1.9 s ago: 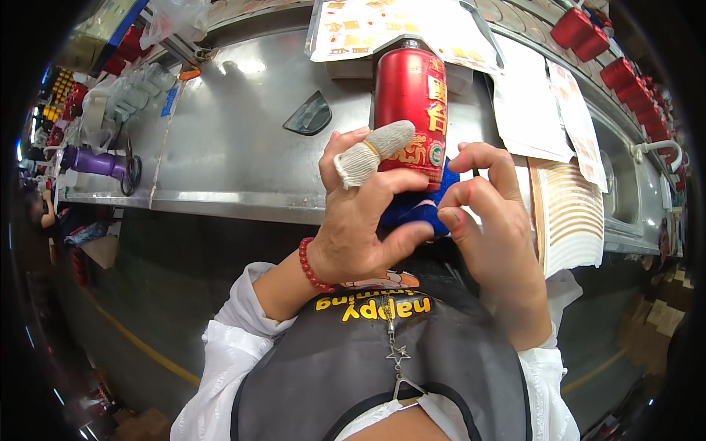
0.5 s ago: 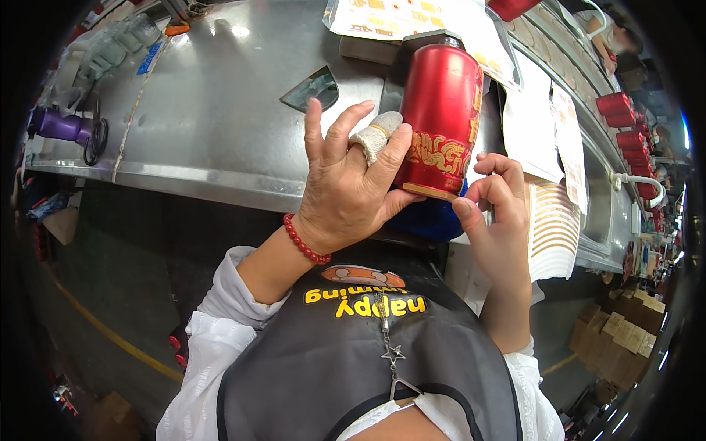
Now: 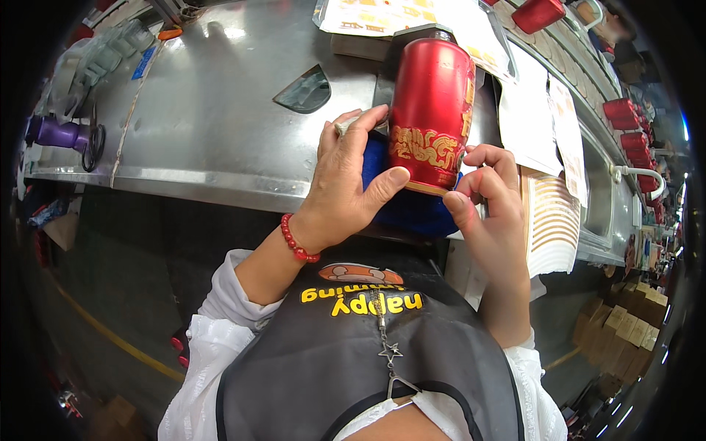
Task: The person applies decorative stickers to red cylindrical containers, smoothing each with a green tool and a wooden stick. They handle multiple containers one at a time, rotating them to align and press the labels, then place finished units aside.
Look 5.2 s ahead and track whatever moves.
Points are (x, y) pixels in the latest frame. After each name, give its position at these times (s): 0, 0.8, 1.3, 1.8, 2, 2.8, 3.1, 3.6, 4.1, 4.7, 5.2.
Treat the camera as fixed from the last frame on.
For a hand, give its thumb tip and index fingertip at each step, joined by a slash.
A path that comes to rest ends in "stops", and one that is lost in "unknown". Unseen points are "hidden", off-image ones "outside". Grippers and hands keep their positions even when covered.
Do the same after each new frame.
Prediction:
thin gold sticker strip: (428, 190) (428, 189) (424, 188) (428, 189) (429, 189) (430, 190) (431, 191) (439, 193) (443, 194) (440, 192) (436, 190)
left hand: (414, 181)/(381, 110) (415, 183)/(379, 110) (410, 176)/(382, 112) (413, 181)/(384, 113) (417, 184)/(383, 113) (385, 209)/(405, 187) (381, 205)/(407, 201) (390, 206)/(413, 209) (387, 202)/(405, 211) stops
right hand: (444, 194)/(462, 196) (444, 193)/(464, 195) (443, 191)/(461, 192) (448, 193)/(463, 199) (447, 193)/(464, 199) (441, 192)/(460, 193) (451, 188)/(457, 195) (467, 209)/(479, 210) (470, 211)/(479, 213) (466, 204)/(474, 209) (463, 200)/(472, 206)

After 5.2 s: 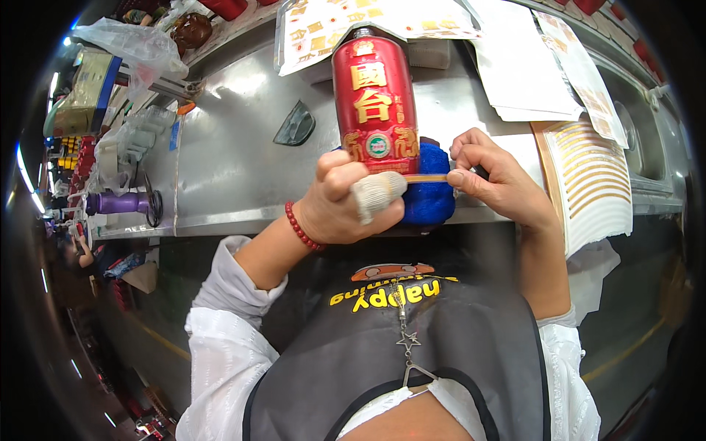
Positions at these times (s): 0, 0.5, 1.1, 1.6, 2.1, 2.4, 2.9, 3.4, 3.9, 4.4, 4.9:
thin gold sticker strip: (419, 179) (409, 179) (415, 178) (417, 177) (412, 177) (408, 178) (409, 177) (408, 176) (385, 180) (374, 182) (371, 182)
green scraper: (480, 172) (472, 171) (472, 169) (467, 168) (461, 169) (458, 168) (453, 168) (450, 166) hidden hidden hidden
left hand: (378, 202)/(392, 206) (374, 202)/(387, 206) (376, 201)/(392, 206) (377, 200)/(392, 206) (376, 200)/(390, 205) (375, 200)/(388, 205) (376, 199)/(393, 204) (377, 203)/(396, 205) (378, 189)/(361, 144) (397, 176)/(355, 109) (392, 172)/(348, 103)
right hand: (447, 180)/(468, 184) (439, 179)/(460, 180) (439, 178)/(460, 180) (432, 177)/(456, 178) (427, 177)/(444, 176) (424, 176)/(447, 175) (420, 178)/(436, 175) (422, 172)/(437, 169) (433, 197)/(427, 171) (430, 209)/(408, 178) (429, 210)/(409, 180)

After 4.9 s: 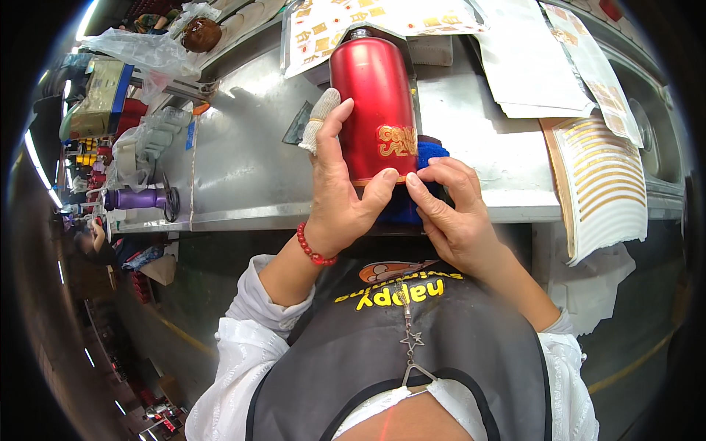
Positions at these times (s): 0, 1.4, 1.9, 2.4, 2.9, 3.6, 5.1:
red bottle: (373, 107) (373, 107) (374, 107) (373, 109) (372, 110) (375, 100) (365, 126)
thin gold sticker strip: (371, 181) (371, 181) (388, 180) (370, 181) (378, 180) (390, 178) (376, 206)
green scraper: hidden (436, 192) (435, 191) (432, 191) (475, 186) (426, 188) hidden
left hand: (391, 171)/(347, 103) (391, 171)/(345, 103) (372, 177)/(333, 125) (392, 173)/(341, 112) (383, 199)/(408, 198) (394, 177)/(369, 117) (368, 208)/(323, 148)
right hand: (431, 209)/(407, 178) (427, 212)/(406, 175) (430, 209)/(408, 173) (427, 208)/(404, 172) (469, 177)/(477, 143) (423, 166)/(427, 155) (600, 63)/(595, 59)

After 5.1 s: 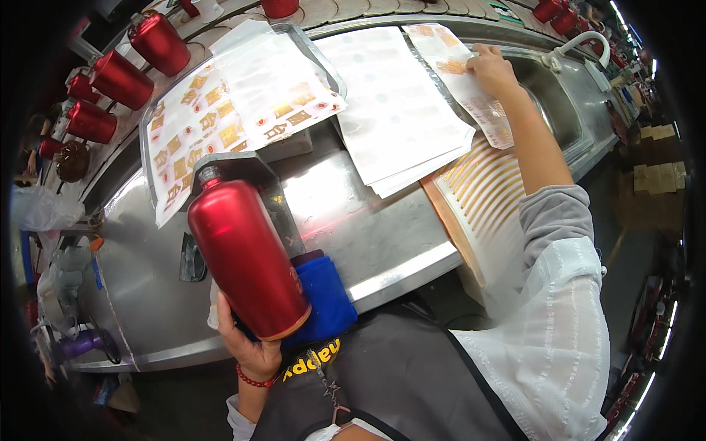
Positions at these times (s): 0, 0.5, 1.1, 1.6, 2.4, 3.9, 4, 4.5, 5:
red bottle: (247, 256) (249, 258) (258, 243) (252, 249) stops
thin gold sticker strip: (287, 330) (290, 329) (296, 311) (290, 309) (287, 320) stops
green scraper: hidden hidden hidden hidden hidden hidden hidden (305, 204) (304, 241)
square gold character sticker: (481, 63) (460, 43) (360, 159) (247, 236) (249, 234) (253, 237) (250, 229) (245, 227) (250, 235)
left hand: (280, 335)/(218, 291) (281, 330)/(219, 291) (297, 311)/(234, 265) (287, 316)/(226, 256) (230, 237)/(212, 195) (235, 255)/(207, 200) (235, 252)/(208, 198) (218, 248)/(205, 193) (238, 249)/(205, 198)
right hand: (475, 66)/(468, 63) (456, 44)/(462, 46) (372, 144)/(384, 131) (232, 225)/(228, 208) (274, 258)/(242, 219) (290, 254)/(253, 211) (297, 234)/(260, 194) (314, 212)/(277, 183) (305, 247)/(240, 228)

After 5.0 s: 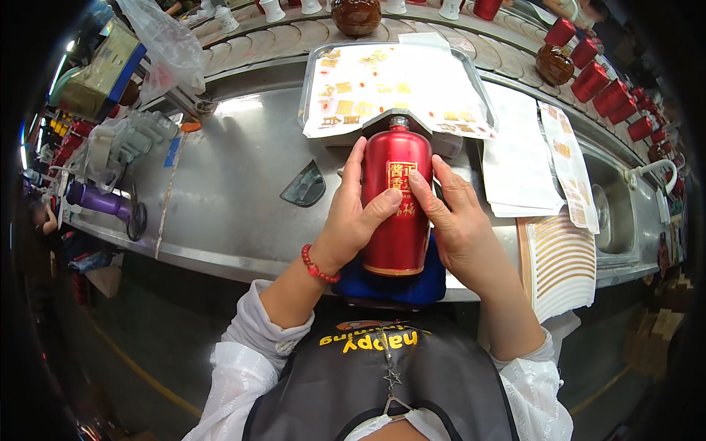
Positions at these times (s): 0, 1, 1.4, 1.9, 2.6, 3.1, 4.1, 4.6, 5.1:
red bottle: (397, 198) (397, 198) (396, 198) (396, 201) (395, 200) (397, 201) (392, 200) (392, 214) (217, 380)
red bottle: hidden (208, 58) (208, 58) (208, 58) (208, 58) (208, 58) (208, 58) (208, 58) (490, 122)
thin gold sticker strip: (394, 270) (384, 270) (383, 267) (392, 271) (401, 272) (393, 273) (390, 273) (394, 288) (260, 341)
green scraper: (455, 210) (424, 258) (423, 255) (446, 224) (459, 197) (465, 194) hidden hidden hidden
square gold character sticker: (403, 187) (404, 183) (404, 179) (402, 183) (403, 184) (404, 188) (391, 173) (394, 214) (215, 383)
left hand: (396, 191)/(365, 141) (400, 192)/(368, 141) (402, 191)/(368, 138) (399, 193)/(366, 139) (392, 264)/(406, 207) (392, 170)/(381, 139) (346, 224)/(352, 191) (401, 141)/(404, 154) (175, 395)/(177, 380)
right hand: (436, 221)/(410, 175) (427, 237)/(426, 223) (427, 229)/(429, 216) (431, 210)/(446, 198) (446, 200)/(455, 187) (455, 191)/(465, 183) (393, 214)/(393, 208) (498, 8)/(502, 3) (406, 142)/(408, 123)

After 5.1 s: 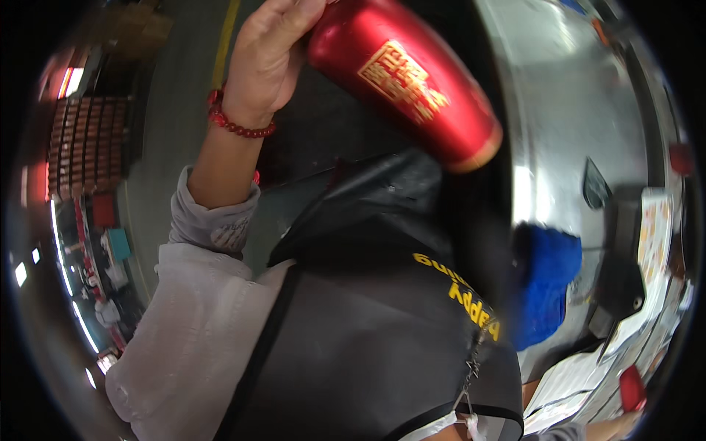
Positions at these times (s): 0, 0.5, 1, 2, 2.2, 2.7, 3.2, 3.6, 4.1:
red bottle: (403, 83) (273, 118) (254, 97) hidden hidden hidden hidden hidden hidden
red bottle: (632, 389) (655, 130) (661, 179) (610, 386) (607, 353) (624, 332) (602, 306) (604, 313) (614, 316)
left hand: (305, 4)/(334, 6) (269, 109)/(264, 113) (252, 94)/(243, 101) (489, 116)/(513, 104) (612, 328)/(635, 296) (631, 301)/(623, 293) (630, 300)/(621, 285) (631, 303)/(621, 286) (630, 300)/(624, 275)
right hand: (601, 273)/(610, 270) (602, 264)/(610, 268) (645, 291)/(645, 299) unknown

